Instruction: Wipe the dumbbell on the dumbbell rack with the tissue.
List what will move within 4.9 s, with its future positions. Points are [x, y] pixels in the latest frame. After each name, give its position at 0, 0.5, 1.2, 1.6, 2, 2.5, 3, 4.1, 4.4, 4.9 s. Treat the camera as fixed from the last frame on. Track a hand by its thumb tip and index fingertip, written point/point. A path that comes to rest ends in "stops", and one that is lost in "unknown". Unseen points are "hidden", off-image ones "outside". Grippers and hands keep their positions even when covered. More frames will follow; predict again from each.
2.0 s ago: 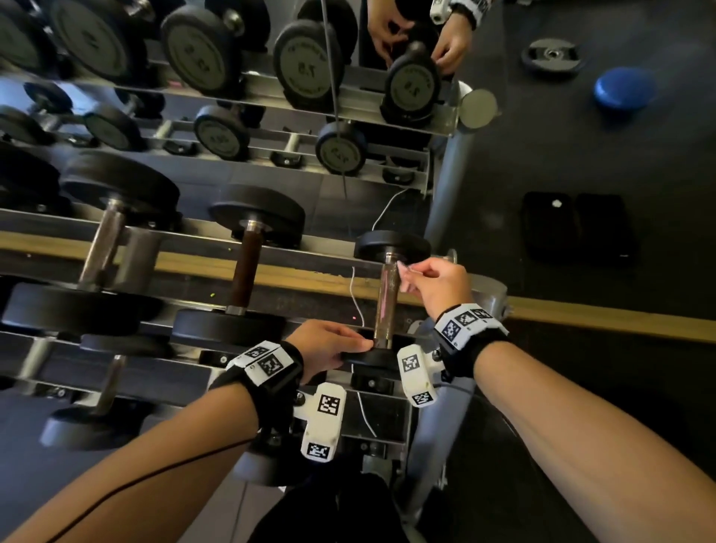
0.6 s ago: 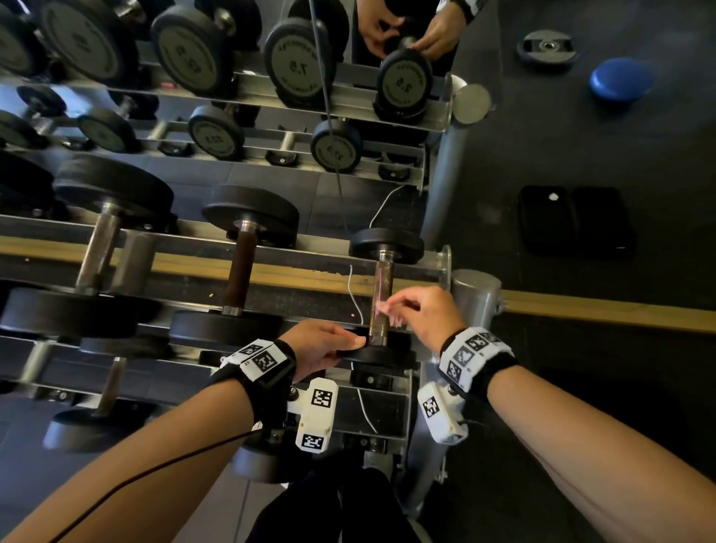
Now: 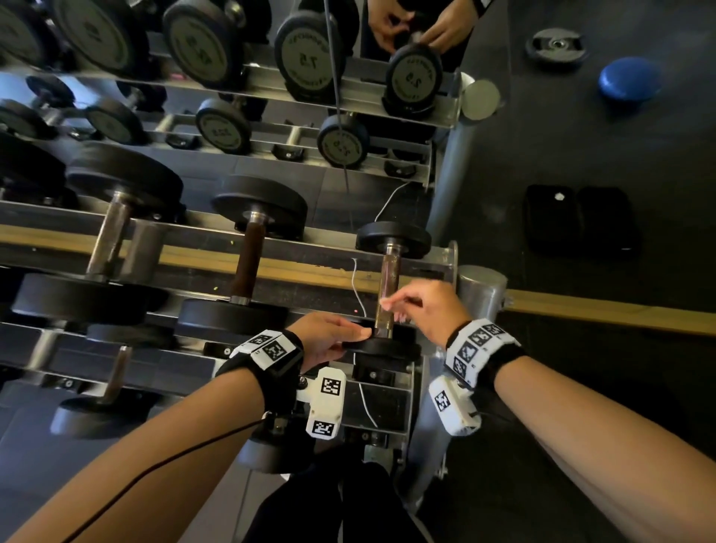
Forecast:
small pink tissue: [388, 305] [393, 302] [402, 321] [386, 275] [371, 285] [362, 253] [379, 269] [367, 274] [382, 282] [364, 322]
left hand: [368, 336]/[363, 336] [367, 336]/[363, 336] [369, 334]/[367, 335] [369, 281]/[376, 290] [357, 294]/[362, 294] [372, 249]/[369, 256] [384, 273]/[390, 276] [371, 270]/[375, 267] [377, 290]/[391, 287] [362, 315]/[368, 321]
right hand: [386, 307]/[384, 306] [390, 301]/[388, 302] [406, 318]/[400, 317] [393, 286]/[398, 281] [376, 301]/[383, 296] [395, 344]/[398, 333] [393, 351]/[398, 336] stops

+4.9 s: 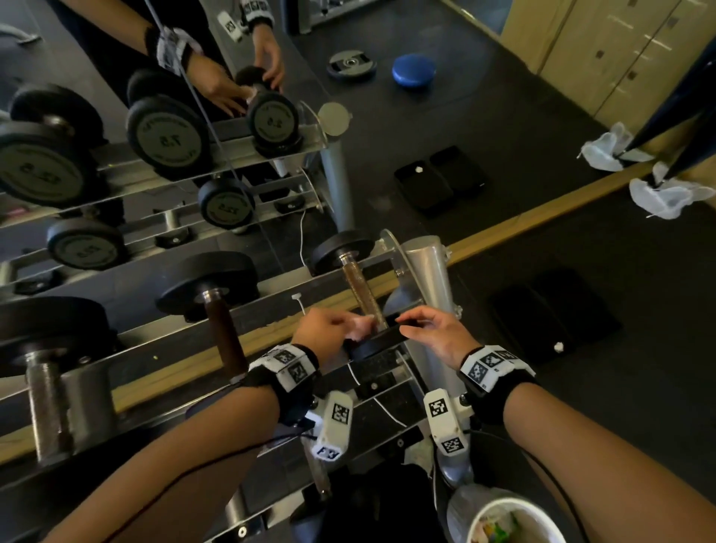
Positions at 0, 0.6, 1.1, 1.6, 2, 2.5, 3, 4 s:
small pink tissue: [361, 327] [347, 288] [343, 285] [343, 283] [353, 312] [348, 299] [361, 327] [387, 287]
left hand: [356, 322]/[363, 325] [353, 289]/[359, 289] [349, 284]/[349, 275] [349, 286]/[351, 279] [348, 311]/[352, 302] [348, 296]/[339, 276] [364, 325]/[349, 302] [363, 322]/[342, 304]
right hand: [400, 334]/[397, 323] [399, 333]/[396, 321] [398, 333]/[395, 322] [399, 332]/[396, 322] [400, 333]/[396, 324] [398, 333]/[396, 323] [400, 333]/[397, 322] [388, 278]/[391, 274]

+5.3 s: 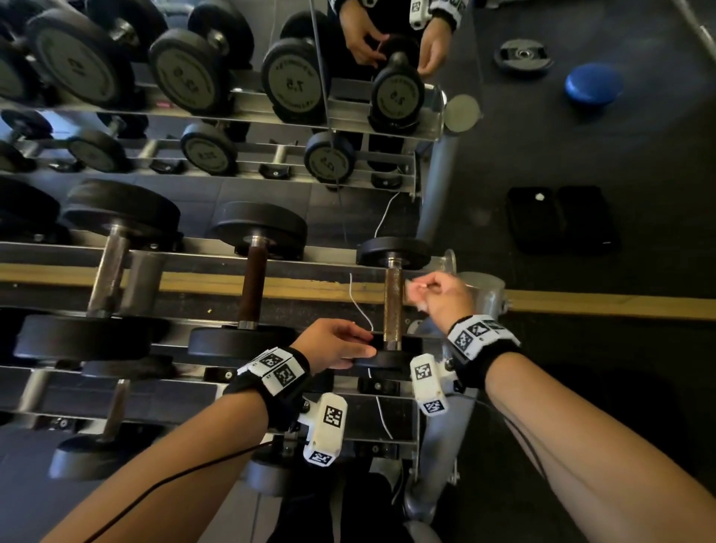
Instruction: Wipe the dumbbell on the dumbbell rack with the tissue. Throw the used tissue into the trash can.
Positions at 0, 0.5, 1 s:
small pink tissue: [416, 292] [410, 337] [417, 363]
right hand: [413, 287]/[411, 288] [408, 334]/[405, 334] [423, 362]/[421, 365]

